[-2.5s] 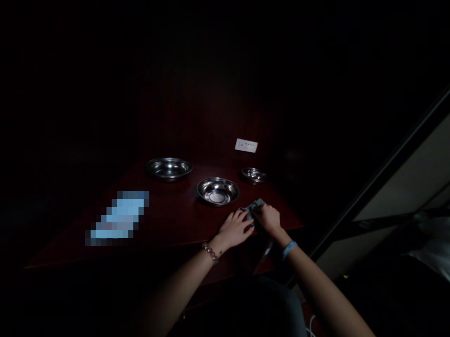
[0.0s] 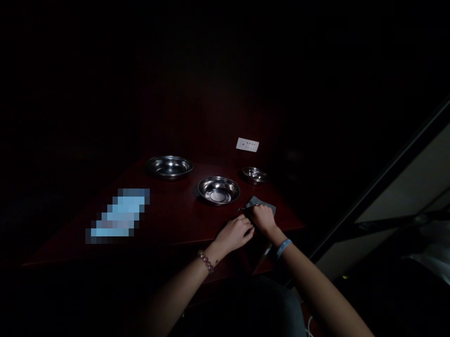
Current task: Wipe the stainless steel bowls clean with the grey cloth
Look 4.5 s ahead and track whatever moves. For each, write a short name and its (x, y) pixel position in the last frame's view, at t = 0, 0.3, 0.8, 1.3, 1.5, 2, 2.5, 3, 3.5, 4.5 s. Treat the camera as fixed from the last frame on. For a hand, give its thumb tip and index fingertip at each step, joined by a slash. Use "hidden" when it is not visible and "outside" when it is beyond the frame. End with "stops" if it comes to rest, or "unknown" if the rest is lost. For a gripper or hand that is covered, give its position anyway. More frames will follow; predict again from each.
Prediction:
grey cloth: (259, 207) (254, 205) (259, 211) (259, 213) (259, 214) (258, 215) (261, 215) (258, 218) stops
left hand: (253, 230)/(252, 234) (251, 229)/(253, 230) (249, 226)/(249, 231) (248, 207)/(250, 210) (252, 202)/(255, 203) (256, 205)/(256, 202) (254, 208)/(260, 200) (258, 230)/(260, 215) (258, 234)/(257, 219) (258, 219)/(257, 208)
right hand: (249, 211)/(252, 215) (254, 208)/(254, 208) (253, 223)/(252, 220) (254, 228)/(248, 219) (254, 232)/(249, 219) (254, 235)/(250, 219) (255, 237)/(251, 221) (261, 208)/(256, 199) (260, 210)/(257, 201) (260, 220)/(258, 207)

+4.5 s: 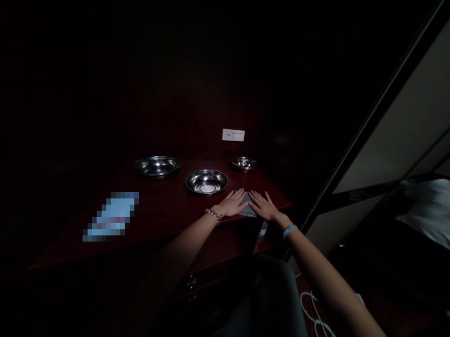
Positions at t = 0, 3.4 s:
grey cloth: (247, 206) (211, 189)
medium stainless steel bowl: (207, 182) (218, 210)
left hand: (247, 205)/(246, 195) (203, 194)/(212, 192)
right hand: (250, 205)/(247, 194) (206, 194)/(205, 185)

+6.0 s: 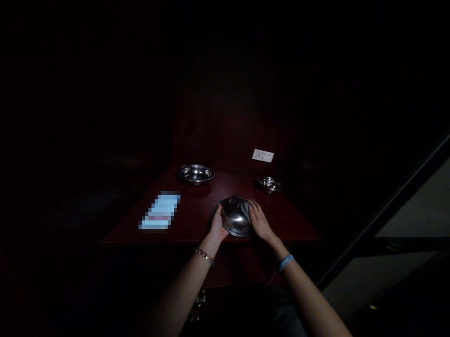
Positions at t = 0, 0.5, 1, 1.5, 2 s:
grey cloth: (246, 206) (234, 205) (242, 202) (247, 212) (233, 201)
right hand: (250, 208)/(246, 200) (225, 205)/(225, 198) (240, 203)/(238, 198) (243, 217)/(241, 204) (224, 199)/(224, 195)

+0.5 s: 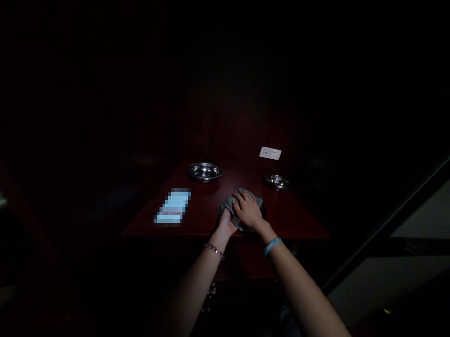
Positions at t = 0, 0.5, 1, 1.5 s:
grey cloth: (243, 201) (250, 199) (255, 209) (241, 198)
right hand: (234, 202)/(233, 194) (248, 199)/(246, 195) (251, 213)/(249, 201) (233, 195)/(232, 192)

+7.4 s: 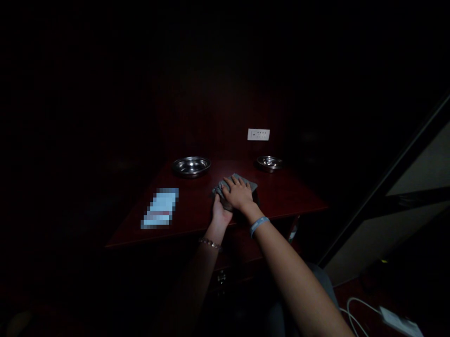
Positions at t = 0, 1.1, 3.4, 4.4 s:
grey cloth: (235, 187) (237, 190) (247, 199) (234, 194)
right hand: (222, 186)/(225, 179) (223, 193)/(226, 180) (248, 205)/(243, 191) (228, 205)/(220, 191)

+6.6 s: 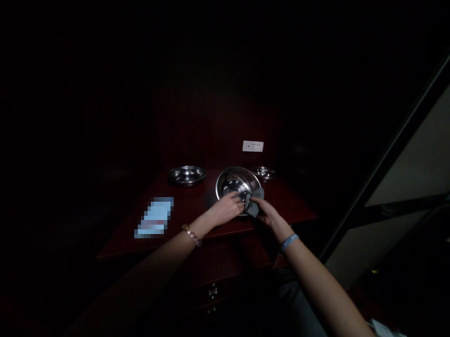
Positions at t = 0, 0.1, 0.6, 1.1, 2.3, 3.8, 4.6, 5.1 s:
grey cloth: (253, 202) (253, 202) (253, 200) hidden (241, 199) (252, 188) (251, 207) (251, 205)
medium stainless steel bowl: (238, 190) (238, 190) (248, 182) hidden (219, 187) (211, 186) stops
left hand: (234, 193)/(235, 191) (235, 196)/(236, 193) (240, 208)/(223, 184) unknown

